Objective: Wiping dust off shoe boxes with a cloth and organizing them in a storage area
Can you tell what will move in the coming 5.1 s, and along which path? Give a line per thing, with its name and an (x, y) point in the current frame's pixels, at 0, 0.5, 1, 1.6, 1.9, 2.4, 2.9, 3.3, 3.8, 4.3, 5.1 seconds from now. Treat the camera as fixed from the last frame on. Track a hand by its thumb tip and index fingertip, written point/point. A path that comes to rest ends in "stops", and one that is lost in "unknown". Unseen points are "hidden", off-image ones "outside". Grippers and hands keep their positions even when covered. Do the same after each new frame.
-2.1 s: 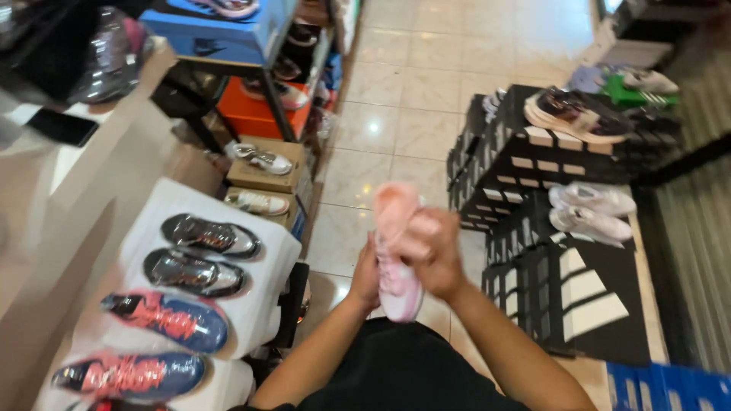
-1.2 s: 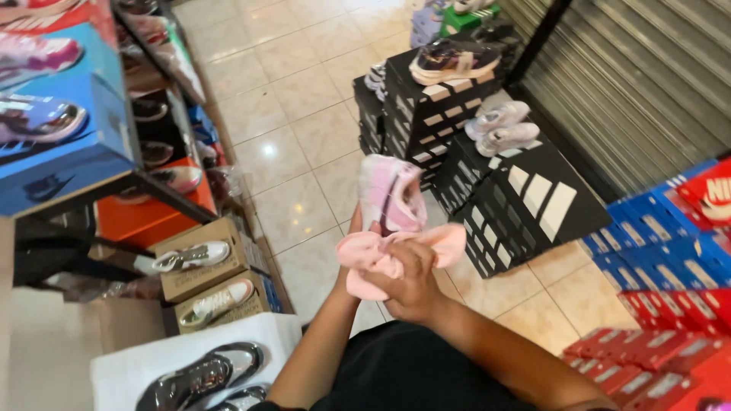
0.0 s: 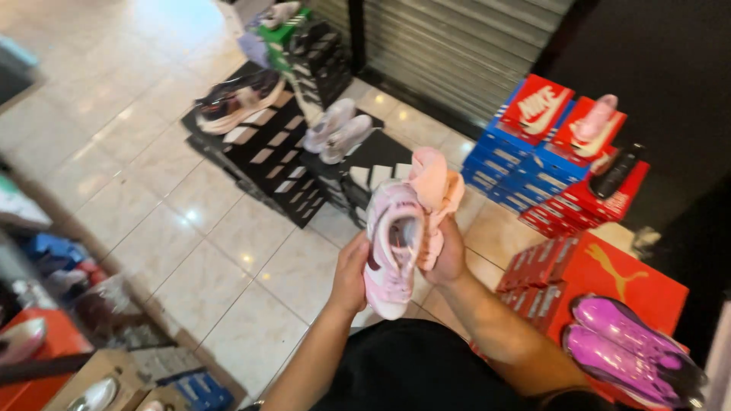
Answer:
pink cloth: (435, 194) (413, 189) (390, 149) (494, 163) (520, 157) (526, 179) (498, 157) (398, 151) (403, 173) (369, 152) (407, 172)
pink and white Nike sneaker: (394, 248) (415, 220) (423, 145) (495, 123) (540, 94) stops
left hand: (367, 243)/(381, 226) (413, 186)/(408, 176) (400, 129)/(426, 146) (504, 115)/(492, 109) (545, 102)/(537, 85) (555, 103)/(541, 83) (464, 149)/(464, 145) (370, 184)/(357, 179) (357, 159)/(349, 155) (359, 160)/(341, 156) (354, 159)/(342, 150)
right hand: (440, 208)/(431, 212) (433, 202)/(434, 188) (399, 163)/(406, 150) (505, 152)/(502, 145) (519, 147)/(517, 151) (532, 174)/(530, 171) (501, 150)/(499, 151) (407, 164)/(414, 141) (400, 186)/(392, 176) (358, 155)/(364, 153) (414, 178)/(412, 180)

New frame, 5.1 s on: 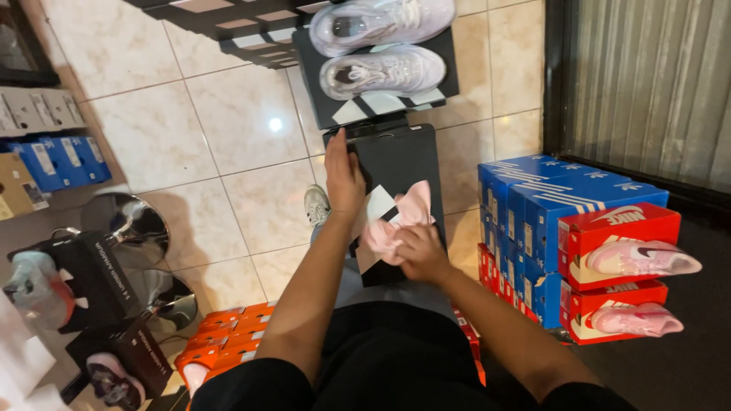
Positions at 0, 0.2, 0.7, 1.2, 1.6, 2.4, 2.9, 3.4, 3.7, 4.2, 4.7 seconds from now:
pink cloth: (400, 225) (413, 159) (426, 175) (464, 224) (373, 285) (401, 268) (335, 164) (339, 205) (381, 234) (473, 225) (453, 266)
black Adidas shoe box with white stripes: (394, 188) (394, 188) (394, 188) (394, 188) (394, 188) (394, 188) (394, 188) (379, 205) (381, 225) (421, 223) (421, 221)
left hand: (352, 154)/(345, 130) (358, 153)/(362, 133) (357, 151)/(362, 133) (356, 146)/(361, 131) (361, 148)/(366, 132) (386, 214)/(389, 196) (355, 159)/(342, 149) (346, 195)/(338, 179) (401, 238)/(405, 224) (489, 268)/(507, 241) (447, 301)/(475, 294)
right hand: (395, 247)/(394, 239) (397, 195)/(391, 187) (417, 202)/(434, 174) (470, 250)/(465, 202) (394, 269)/(395, 278) (415, 276)/(411, 270) (397, 237)/(445, 212) (393, 241)/(442, 219) (434, 270)/(451, 237) (472, 315)/(498, 272) (475, 311)/(488, 269)

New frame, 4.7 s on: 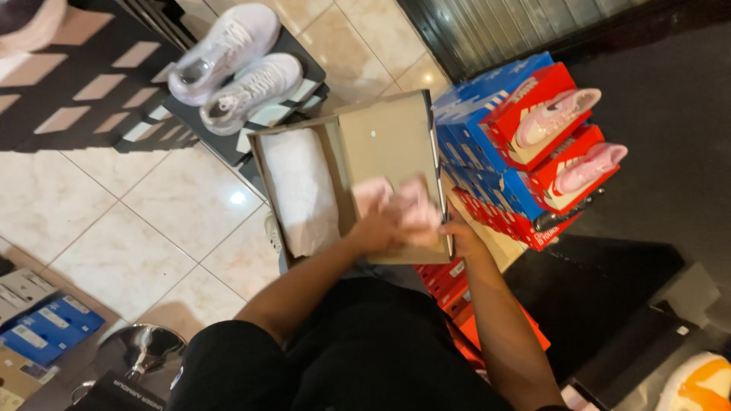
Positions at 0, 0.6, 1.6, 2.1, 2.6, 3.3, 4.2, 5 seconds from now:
pink cloth: (397, 205) (372, 214) (275, 239) (247, 156) (273, 207) outside (355, 383) outside
black Adidas shoe box with white stripes: (352, 185) (354, 187) (311, 191) (321, 198) (347, 277) outside outside outside
left hand: (411, 237)/(426, 216) (367, 233)/(372, 213) (287, 212)/(273, 219) (288, 149)/(272, 137) (313, 212)/(300, 204) outside (373, 390)/(362, 392) outside
right hand: (442, 232)/(436, 194) (430, 233)/(439, 193) (359, 225)/(396, 204) (352, 237)/(350, 245) (346, 390)/(373, 384) outside outside outside

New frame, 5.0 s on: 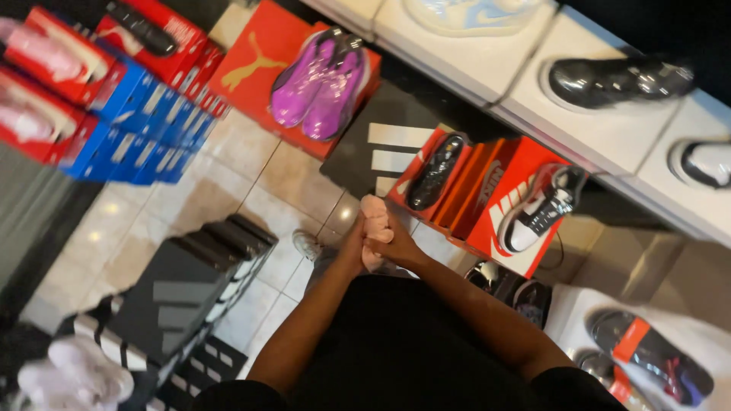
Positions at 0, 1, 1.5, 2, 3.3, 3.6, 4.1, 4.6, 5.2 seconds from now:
pink cloth: (375, 228) (142, 305) (179, 281) (138, 318) (167, 299) (142, 301) (187, 240) (181, 248) (265, 226)
left hand: (364, 203)/(379, 211) (178, 335)/(193, 336) (169, 343)/(183, 347) (164, 341)/(176, 348) (161, 339)/(170, 348) (163, 335)/(166, 348) (159, 338)/(165, 349) (162, 337)/(167, 350) (162, 336)/(169, 345)
right hand: (366, 242)/(376, 200) (163, 320)/(129, 290) (202, 298)/(188, 300) (157, 330)/(151, 332) (171, 303)/(164, 306) (124, 302)/(115, 301) (170, 244)/(168, 239) (170, 252)/(161, 243) (279, 242)/(276, 237)

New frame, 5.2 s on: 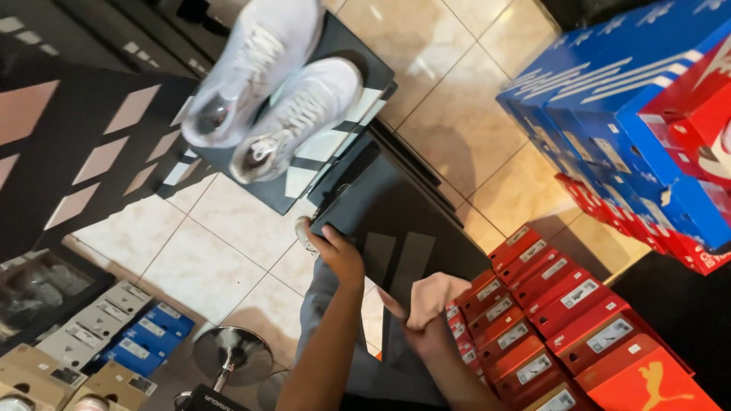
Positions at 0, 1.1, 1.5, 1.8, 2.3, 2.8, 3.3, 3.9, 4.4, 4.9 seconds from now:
pink cloth: (434, 297) (318, 225) (380, 308) (414, 225) (497, 192) (516, 243) (513, 246) (509, 258) (313, 295) (367, 328)
black Adidas shoe box with gray stripes: (394, 234) (378, 228) (384, 237) (397, 239) (431, 199) (437, 199) (433, 204) (438, 213) (372, 226) (370, 241)
left hand: (327, 229)/(307, 218) (319, 236)/(311, 223) (379, 296)/(384, 286) (426, 237)/(409, 208) (508, 224)/(512, 192) (503, 245)/(519, 231) (532, 255)/(564, 246) (514, 280)/(523, 261) (308, 278)/(310, 273) (393, 300)/(389, 312)
right hand: (414, 318)/(419, 310) (391, 244)/(429, 192) (405, 243)/(433, 191) (519, 295)/(497, 226) (569, 249)/(564, 183) (575, 259)/(558, 192) (567, 266)/(550, 197) (545, 277)/(539, 204) (405, 267)/(438, 216) (430, 251)/(425, 200)

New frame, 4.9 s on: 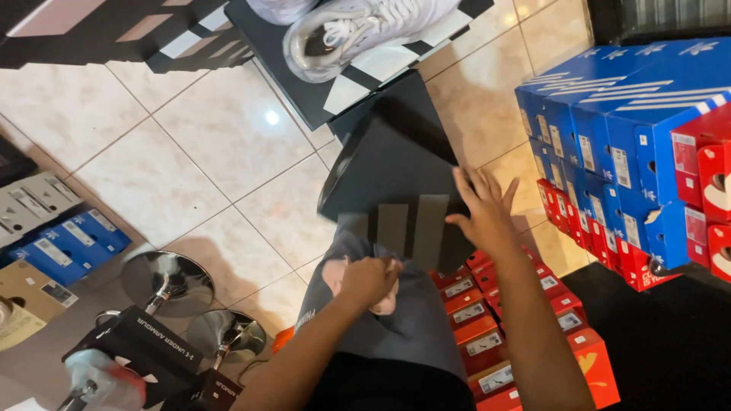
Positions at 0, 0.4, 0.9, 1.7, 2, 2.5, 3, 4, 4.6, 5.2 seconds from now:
pink cloth: (360, 283) (341, 219) (346, 217) (474, 216) (548, 115) (526, 81) (521, 94) (494, 114) (383, 132) (368, 168)
black Adidas shoe box with gray stripes: (394, 194) (416, 193) (411, 192) (541, 153) (640, 5) (571, 19) (556, 43) stops
left hand: (396, 261)/(383, 272) (349, 205)/(327, 188) (350, 181)/(327, 184) (471, 176)/(453, 199) (547, 78)/(524, 99) (524, 56)/(504, 71) (517, 72)/(501, 78) (460, 110)/(476, 101) (377, 206)/(364, 200) (388, 213)/(379, 208)
right hand: (447, 220)/(461, 167) (471, 195)/(505, 180) (472, 204)/(494, 195) (661, 113)/(642, 121) outside outside (609, 8)/outside (499, 126)/(495, 87) (382, 173)/(362, 161) (377, 207)/(352, 202)

